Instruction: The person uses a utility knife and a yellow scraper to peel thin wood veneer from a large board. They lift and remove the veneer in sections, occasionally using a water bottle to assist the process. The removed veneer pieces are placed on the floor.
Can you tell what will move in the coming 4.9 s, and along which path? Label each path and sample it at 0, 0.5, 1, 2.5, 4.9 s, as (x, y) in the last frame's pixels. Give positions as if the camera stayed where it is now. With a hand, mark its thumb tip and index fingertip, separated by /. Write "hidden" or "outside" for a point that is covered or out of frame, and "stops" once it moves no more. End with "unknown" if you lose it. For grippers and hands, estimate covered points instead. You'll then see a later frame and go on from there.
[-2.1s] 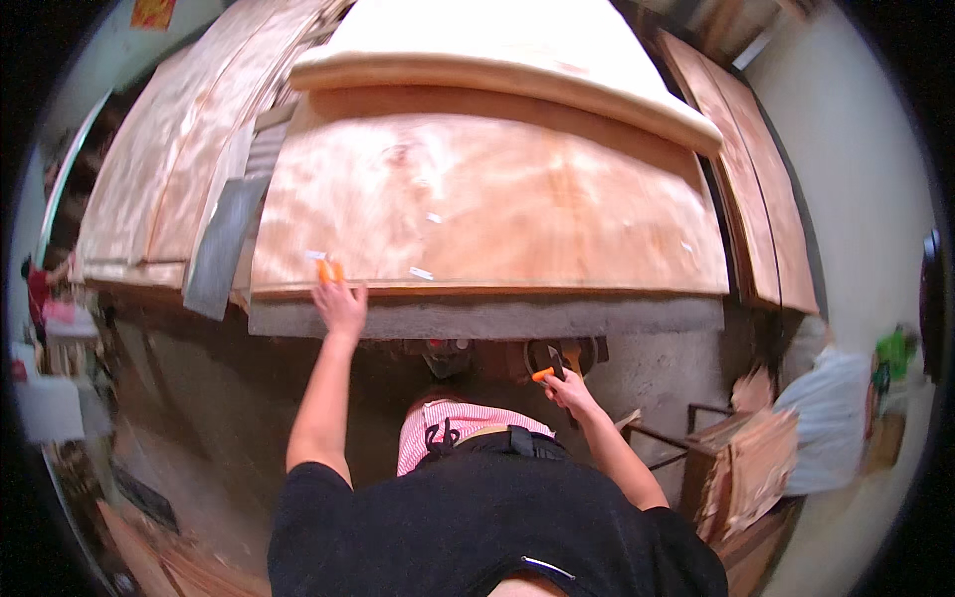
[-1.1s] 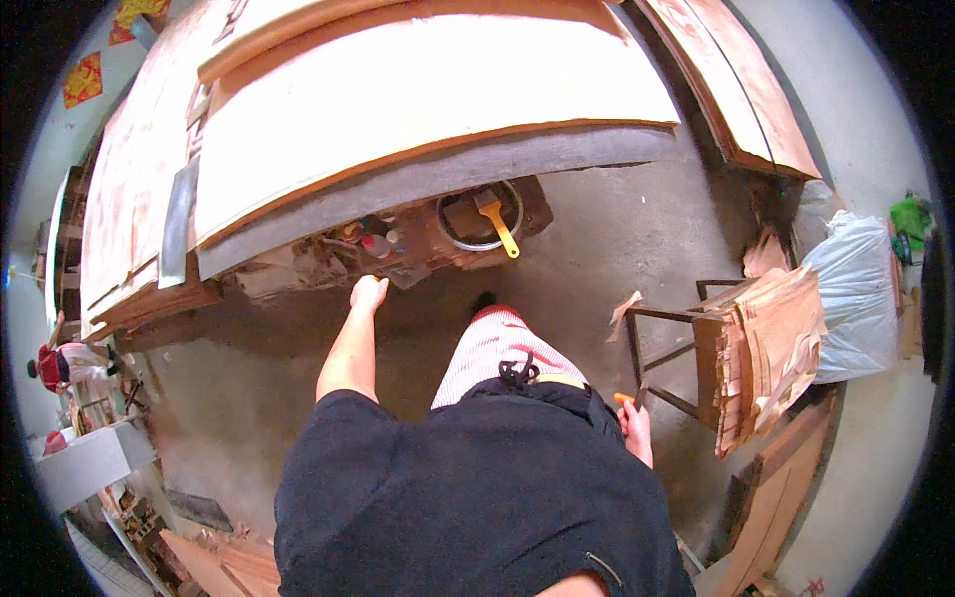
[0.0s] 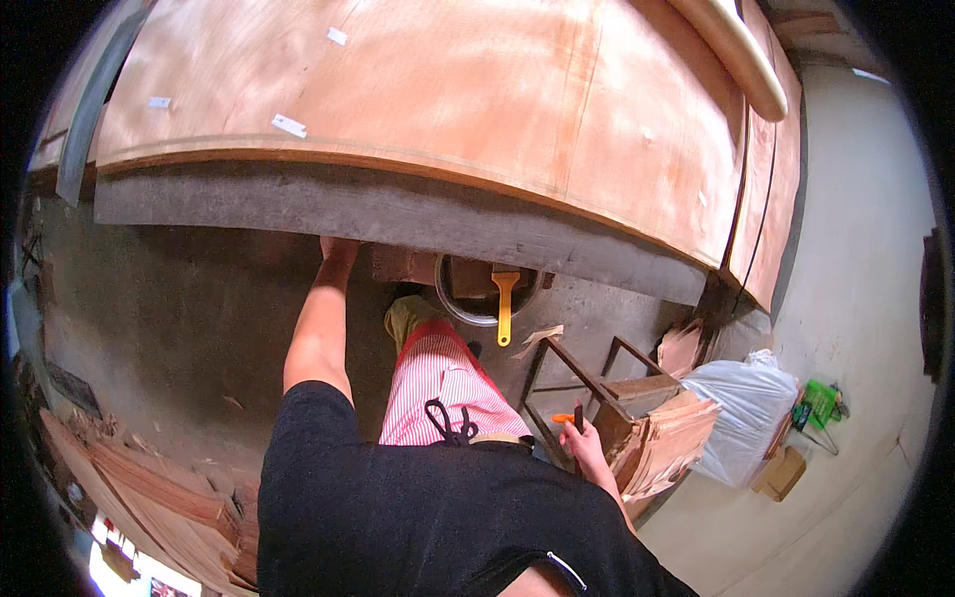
dark utility knife: (579, 425) (571, 416) (568, 408) (733, 323) hidden
clear water bottle with blue label and white cap: hidden hidden hidden (718, 242) outside
left hand: (358, 218)/(350, 205) (363, 229)/(341, 220) (348, 247)/(340, 234) (641, 214)/(620, 166) outside
right hand: (566, 422)/(558, 421) (561, 418)/(554, 416) (557, 413)/(551, 415) (680, 313)/(672, 309) unknown

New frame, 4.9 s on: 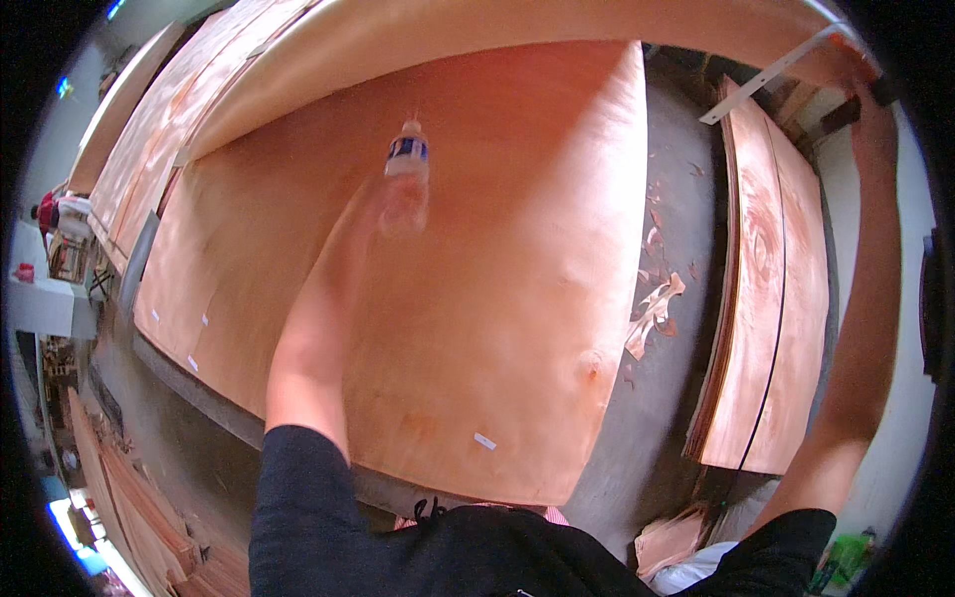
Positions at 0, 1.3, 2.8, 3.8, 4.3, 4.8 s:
dark utility knife: (851, 109) (527, 441) hidden (640, 255) stops
clear water bottle with blue label and white cap: (406, 176) (437, 432) (721, 239) (501, 104) (501, 54) (499, 72)
large thin wood veneer sheet: (433, 30) (482, 149) (577, 29) outside outside outside
left hand: (417, 171)/(421, 184) (444, 468)/(443, 443) (599, 93)/(590, 94) unknown
right hand: (863, 100)/(851, 60) (520, 434)/(523, 413) (722, 280)/(720, 257) (515, 108)/(509, 120) (505, 55)/(499, 66) (506, 78)/(503, 88)

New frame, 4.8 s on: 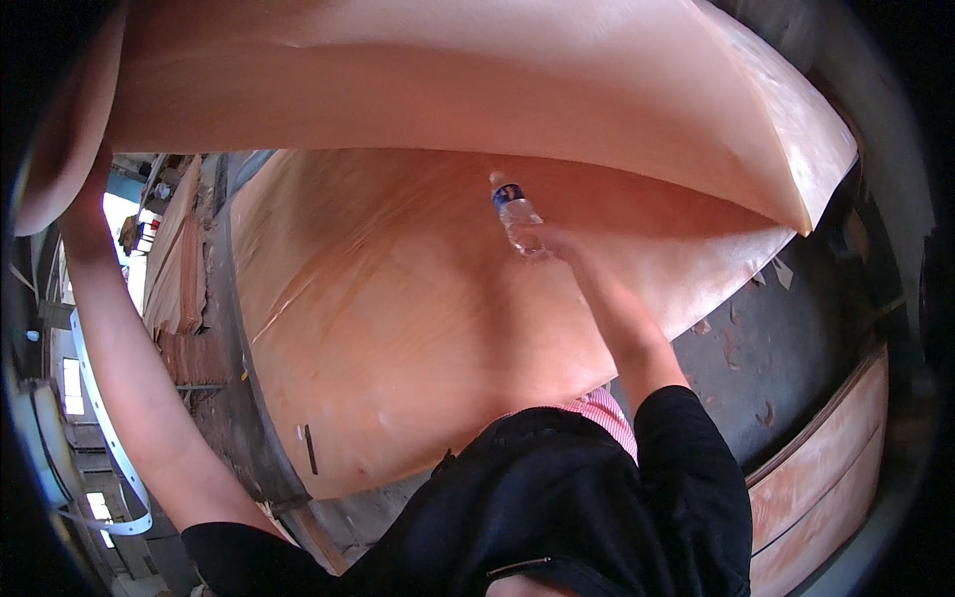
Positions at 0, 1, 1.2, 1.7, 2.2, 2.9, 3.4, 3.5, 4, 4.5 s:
clear water bottle with blue label and white cap: (518, 215) hidden hidden hidden (715, 261) (760, 228) (809, 194) (804, 183) (784, 138) (754, 84)
large thin wood veneer sheet: (477, 82) (559, 211) (552, 204) (601, 186) (653, 146) (626, 85) (665, 78) (663, 71) (618, 12) outside
right hand: (514, 229)/(513, 235) (623, 255)/(617, 253) (636, 263)/(632, 259) (667, 262)/(661, 257) (711, 252)/(710, 252) (773, 260)/(766, 247) (816, 211)/(812, 205) (814, 202)/(808, 196) (800, 152)/(788, 150) (760, 88)/(755, 95)

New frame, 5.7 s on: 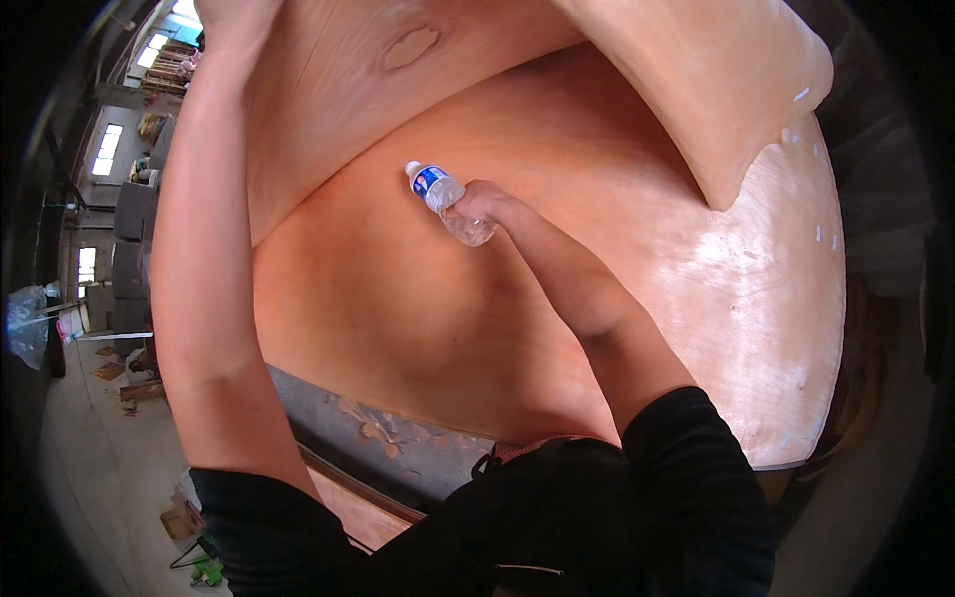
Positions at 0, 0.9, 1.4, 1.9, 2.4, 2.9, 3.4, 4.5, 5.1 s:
clear water bottle with blue label and white cap: (448, 201) (772, 265) (727, 380) (747, 419) (755, 412) (732, 430) (538, 467) (284, 516) (240, 479)
large thin wood veneer sheet: (448, 45) (613, 71) (558, 155) (572, 144) (544, 152) (419, 157) stops
left hand: outside (432, 68)/(425, 64) (574, 327)/(584, 314) (559, 293)/(566, 282) (576, 328)/(583, 311) (563, 422)/(571, 394) (458, 486)/(458, 468) (292, 517)/(282, 509) (243, 475)/(238, 474)
right hand: (447, 218)/(464, 207) (775, 244)/(770, 238) (723, 391)/(718, 380) (734, 430)/(735, 416) (737, 431)/(741, 413) (713, 456)/(717, 430) (536, 503)/(544, 474) (302, 503)/(292, 491) (250, 437)/(252, 434)

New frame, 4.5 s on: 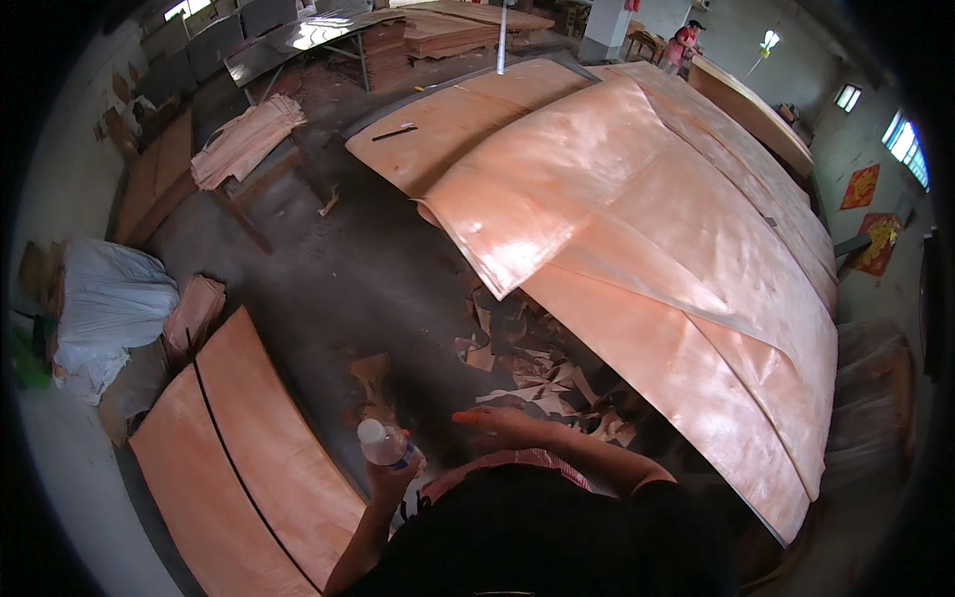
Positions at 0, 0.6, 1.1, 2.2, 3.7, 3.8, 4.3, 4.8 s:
dark utility knife: (394, 133) (394, 133) (394, 133) (403, 153) (476, 92) stops
clear water bottle with blue label and white cap: (388, 449) (266, 342) (231, 251) (304, 91) (465, 119) (466, 124) (468, 133) (472, 133)
left hand: (419, 458)/(394, 436) (283, 333)/(263, 322) (241, 238)/(235, 235) (311, 90)/(313, 83) (462, 113)/(470, 110) (465, 116)/(472, 116) (465, 126)/(476, 125) (468, 123)/(475, 126)
right hand: (476, 443)/(458, 418) (353, 301)/(346, 300) (358, 164)/(354, 166) (405, 169)/(411, 172) (477, 103)/(483, 102) stops

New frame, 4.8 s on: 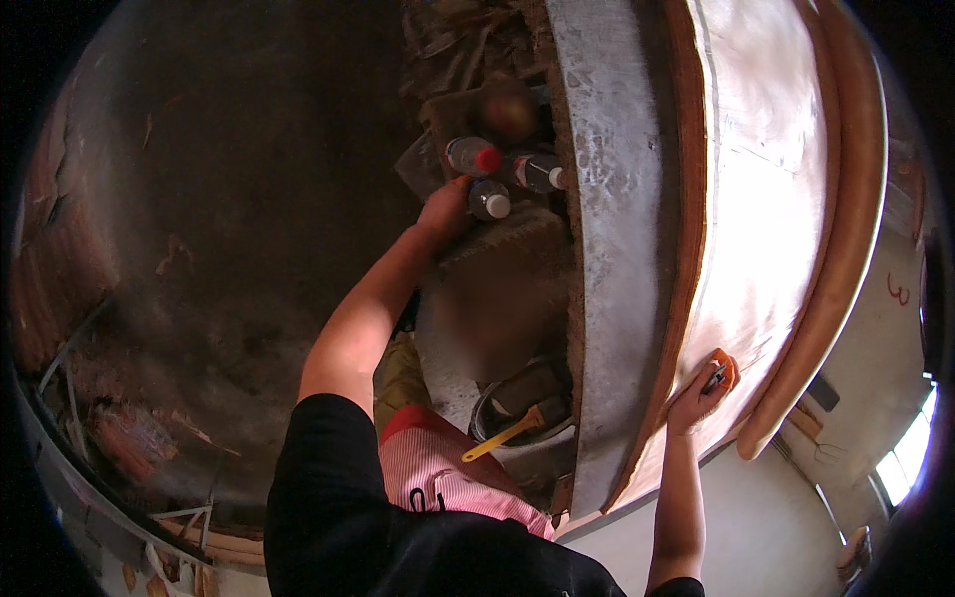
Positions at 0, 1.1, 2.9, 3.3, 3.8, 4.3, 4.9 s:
dark utility knife: (713, 379) (705, 367) (587, 532) (660, 510) (756, 442) (783, 438) (795, 446)
clear water bottle with blue label and white cap: (488, 199) (465, 189) hidden hidden hidden hidden hidden
large thin wood veneer sheet: (851, 224) (851, 224) (851, 224) (851, 224) (851, 224) (784, 248) (790, 247)
left hand: (480, 213)/(476, 181) (362, 303)/(358, 293) (603, 467)/(633, 454) (602, 469)/(633, 456) (667, 477)/(665, 467) (770, 421)/(782, 405) (782, 419)/(791, 405)
right hand: (712, 365)/(719, 357) (690, 350)/(709, 339) (558, 522)/(557, 516) (633, 487)/(634, 483) (746, 413)/(741, 405) (771, 405)/(767, 407) (784, 413)/(780, 416)

